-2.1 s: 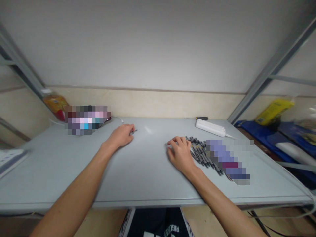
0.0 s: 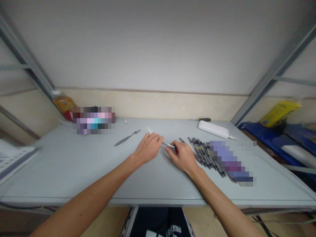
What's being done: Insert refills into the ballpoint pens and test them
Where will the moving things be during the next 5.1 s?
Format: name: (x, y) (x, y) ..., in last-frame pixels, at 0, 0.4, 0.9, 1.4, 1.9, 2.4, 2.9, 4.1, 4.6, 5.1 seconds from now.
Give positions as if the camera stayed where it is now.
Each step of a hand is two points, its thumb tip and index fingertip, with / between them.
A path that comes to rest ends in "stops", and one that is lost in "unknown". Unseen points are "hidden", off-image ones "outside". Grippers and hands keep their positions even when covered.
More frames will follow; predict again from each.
gray retractable ballpoint pen: (166, 145) (167, 150) (168, 146) (167, 147) (166, 141) (167, 140) (166, 138) (158, 131) stops
left hand: (160, 143)/(160, 144) (161, 148)/(162, 150) (168, 149)/(167, 145) (165, 144)/(163, 152) (161, 139)/(161, 139) (160, 137)/(159, 138) (159, 135)/(157, 136) (150, 127)/(149, 136) stops
right hand: (166, 148)/(171, 149) (168, 149)/(170, 153) (170, 145)/(172, 147) (169, 145)/(172, 148) (169, 143)/(171, 143) (172, 141)/(172, 142) (174, 140)/(173, 139) (182, 136)/(182, 133) stops

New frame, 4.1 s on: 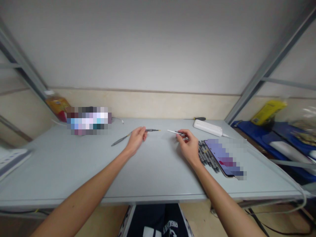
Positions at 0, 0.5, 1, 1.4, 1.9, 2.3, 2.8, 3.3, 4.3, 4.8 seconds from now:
gray retractable ballpoint pen: (154, 130) (154, 131) (155, 132) (162, 136) (163, 137) (163, 137) (163, 136) (163, 138) (168, 140) (166, 137)
left hand: (146, 127)/(146, 135) (147, 127)/(146, 136) (148, 127)/(147, 136) (154, 132)/(152, 139) (154, 133)/(153, 134) (154, 133)/(153, 134) (153, 133)/(152, 134) (154, 136)/(153, 135) (158, 145)/(162, 149) (155, 136)/(156, 140)
right hand: (178, 134)/(178, 132) (177, 134)/(176, 132) (177, 135)/(176, 132) (171, 139)/(169, 137) (169, 139)/(168, 138) (173, 136)/(170, 142) (170, 138)/(169, 136) (170, 139)/(170, 143) (174, 137)/(175, 143) (175, 133)/(178, 142)

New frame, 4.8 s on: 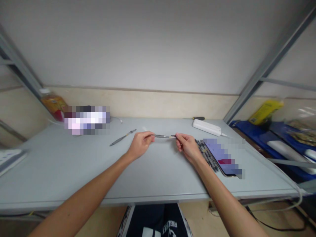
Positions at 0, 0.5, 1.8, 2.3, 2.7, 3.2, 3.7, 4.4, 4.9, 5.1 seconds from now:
gray retractable ballpoint pen: (165, 136) (170, 139) (187, 135) (187, 136) (188, 133) (188, 138) (171, 137) (179, 137) (186, 139) (186, 139)
gray retractable ballpoint pen: (122, 138) (122, 138) (122, 138) (122, 138) (122, 138) (122, 138) (122, 138) (135, 134) (152, 139) (158, 139)
left hand: (154, 136)/(155, 139) (155, 143)/(161, 139) (134, 136)/(139, 132) (132, 138)/(139, 131) (133, 137)/(138, 130) (132, 135)/(134, 130) (131, 135)/(134, 133) (139, 131)/(141, 130) (158, 143)/(161, 139) (155, 141)/(157, 138)
right hand: (175, 133)/(177, 141) (180, 131)/(182, 138) (187, 113)/(190, 121) (186, 113)/(190, 121) (188, 111)/(190, 121) (181, 119)/(182, 123) (163, 137)/(160, 135) (175, 135)/(176, 131) (156, 139)/(154, 141) (162, 138)/(160, 141)

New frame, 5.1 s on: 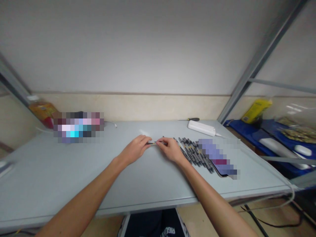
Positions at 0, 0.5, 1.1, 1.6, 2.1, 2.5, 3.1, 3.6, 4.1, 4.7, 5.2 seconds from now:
gray retractable ballpoint pen: (153, 143) (156, 140) (155, 141) (153, 150) (151, 150) (156, 143) (156, 144) (155, 140) (155, 139) stops
left hand: (151, 145)/(153, 141) (147, 141)/(148, 140) (147, 140)/(146, 141) (148, 146)/(149, 148) (143, 149)/(144, 151) (153, 145)/(152, 142) (149, 138)/(144, 146) (145, 133)/(145, 135) (143, 134)/(142, 137) stops
right hand: (157, 142)/(156, 144) (162, 140)/(161, 141) (156, 148)/(158, 145) (153, 153)/(154, 159) (157, 149)/(156, 152) (156, 144)/(160, 144) (156, 146)/(158, 146) (159, 141)/(159, 141) (160, 140)/(160, 139) (163, 139)/(161, 138) (162, 139)/(162, 135)

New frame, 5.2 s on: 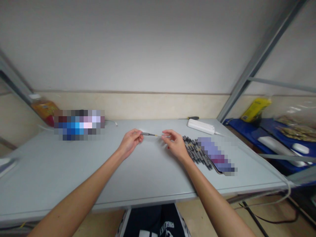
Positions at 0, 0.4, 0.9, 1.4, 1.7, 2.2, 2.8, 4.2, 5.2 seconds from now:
gray retractable ballpoint pen: (153, 135) (152, 134) (145, 131) (146, 131) (146, 131) (154, 134) (157, 137) (155, 138) (155, 138)
right hand: (162, 137)/(162, 133) (163, 136)/(163, 132) (173, 130)/(173, 128) (171, 131)/(171, 129) (170, 131)/(171, 129) (165, 135)/(165, 131) (166, 131)/(167, 146) (162, 135)/(163, 146) (161, 137)/(161, 146)

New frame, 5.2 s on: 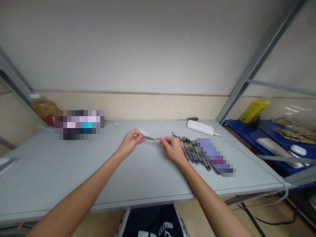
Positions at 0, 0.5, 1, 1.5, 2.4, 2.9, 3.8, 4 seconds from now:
gray retractable ballpoint pen: (154, 139) (154, 138) (154, 140) (155, 141) (164, 138) (175, 136) (174, 133) (174, 132)
left hand: (145, 135)/(141, 136) (144, 134)/(141, 137) (144, 134)/(141, 138) (149, 139)/(148, 143) (155, 144)/(156, 142) (151, 141)/(150, 144) (150, 142)/(148, 147) (150, 142)/(148, 147)
right hand: (160, 138)/(160, 147) (159, 141)/(158, 139) (159, 139)/(160, 146) (159, 138)/(159, 142) (174, 126)/(170, 128) (179, 116)/(181, 126) (180, 110)/(180, 122) (179, 109)/(179, 122)

